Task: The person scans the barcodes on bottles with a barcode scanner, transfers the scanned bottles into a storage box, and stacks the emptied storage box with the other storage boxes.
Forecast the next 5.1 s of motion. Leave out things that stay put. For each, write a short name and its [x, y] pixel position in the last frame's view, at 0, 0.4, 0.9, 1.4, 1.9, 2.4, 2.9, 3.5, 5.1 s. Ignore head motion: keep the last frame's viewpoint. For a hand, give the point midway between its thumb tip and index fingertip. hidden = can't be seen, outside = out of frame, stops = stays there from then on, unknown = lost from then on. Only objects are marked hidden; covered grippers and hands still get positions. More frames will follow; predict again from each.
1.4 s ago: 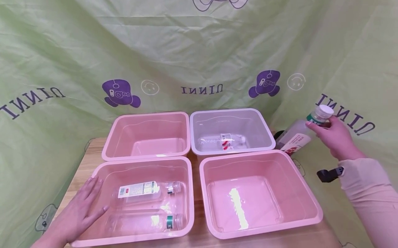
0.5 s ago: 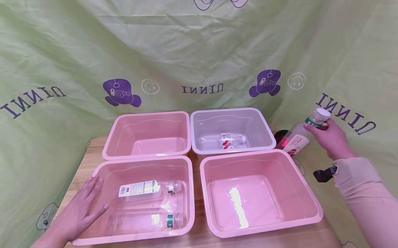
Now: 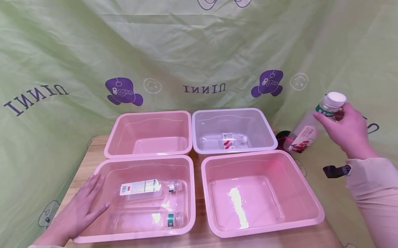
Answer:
clear bottle with red-patterned label: [311, 126] [312, 138] [303, 116] [242, 112] [208, 121] [188, 133] [172, 143] [161, 146] [157, 147]
right hand: [325, 111] [318, 121] [314, 98] [260, 96] [227, 107] [213, 117] [193, 134] [181, 154] [142, 223]

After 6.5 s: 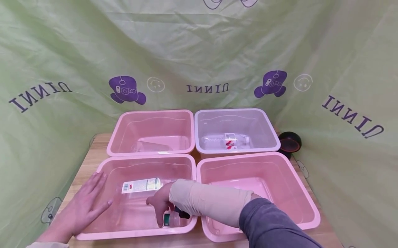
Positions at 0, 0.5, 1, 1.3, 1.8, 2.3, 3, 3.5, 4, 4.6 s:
clear bottle with multicolored label: [143, 219] [141, 212] [163, 198] [164, 200] [170, 166] [190, 144] [240, 125] [277, 126] [317, 123] [318, 135]
right hand: [151, 218] [151, 209] [155, 185] [157, 192] [172, 150] [202, 123] [259, 110] [301, 112] [349, 112] [335, 123]

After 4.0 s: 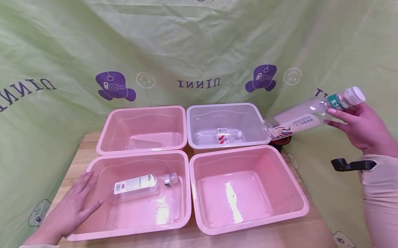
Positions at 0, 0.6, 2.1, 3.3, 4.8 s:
clear bottle with multicolored label: [306, 116] [306, 127] [299, 108] [211, 113] [157, 138]
right hand: [336, 104] [323, 116] [315, 97] [231, 100] [183, 130]

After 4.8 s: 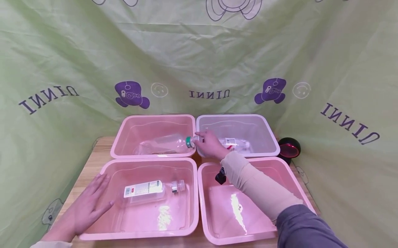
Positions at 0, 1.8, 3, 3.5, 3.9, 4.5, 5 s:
clear bottle with multicolored label: [169, 144] [159, 149] stops
clear bottle with leaf and butterfly label: [152, 191] [150, 190] [157, 188] [162, 181] [162, 177] [179, 151] [208, 135]
right hand: [193, 137] [161, 192] [162, 175] [155, 173] [157, 165] [192, 129] [227, 116]

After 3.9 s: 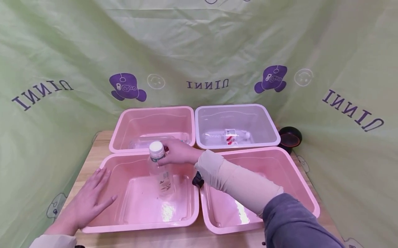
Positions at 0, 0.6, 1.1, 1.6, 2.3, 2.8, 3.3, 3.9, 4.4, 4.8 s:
clear bottle with leaf and butterfly label: [162, 171] [177, 145] [207, 128] [245, 113] [292, 113] [314, 116] [318, 125] [314, 132] [308, 134] [307, 126]
right hand: [155, 159] [191, 122] [226, 108] [269, 93] [318, 95] [343, 97] [345, 107] [337, 113] [329, 118] [325, 105]

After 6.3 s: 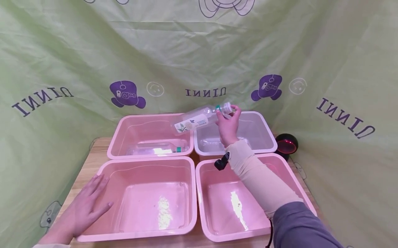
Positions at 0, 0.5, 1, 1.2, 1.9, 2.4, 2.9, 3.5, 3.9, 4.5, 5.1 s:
clear bottle with leaf and butterfly label: [201, 118] [180, 129] [161, 140] [161, 140] [161, 140] [161, 140] [161, 140] [161, 140] [161, 140] [161, 140] hidden
pink plastic storage box: [251, 196] [251, 196] [251, 196] [251, 196] [251, 196] [251, 196] [252, 197] [258, 196] [273, 196] [252, 174] [174, 164]
left hand: [109, 191] [110, 191] [110, 191] [110, 190] [121, 180] [193, 188] [209, 189] [211, 191] [204, 187] [151, 161] [50, 147]
right hand: [224, 108] [202, 123] [194, 138] [198, 144] [240, 156] [284, 163] [293, 173] [307, 183] [332, 179] [330, 152] [258, 137]

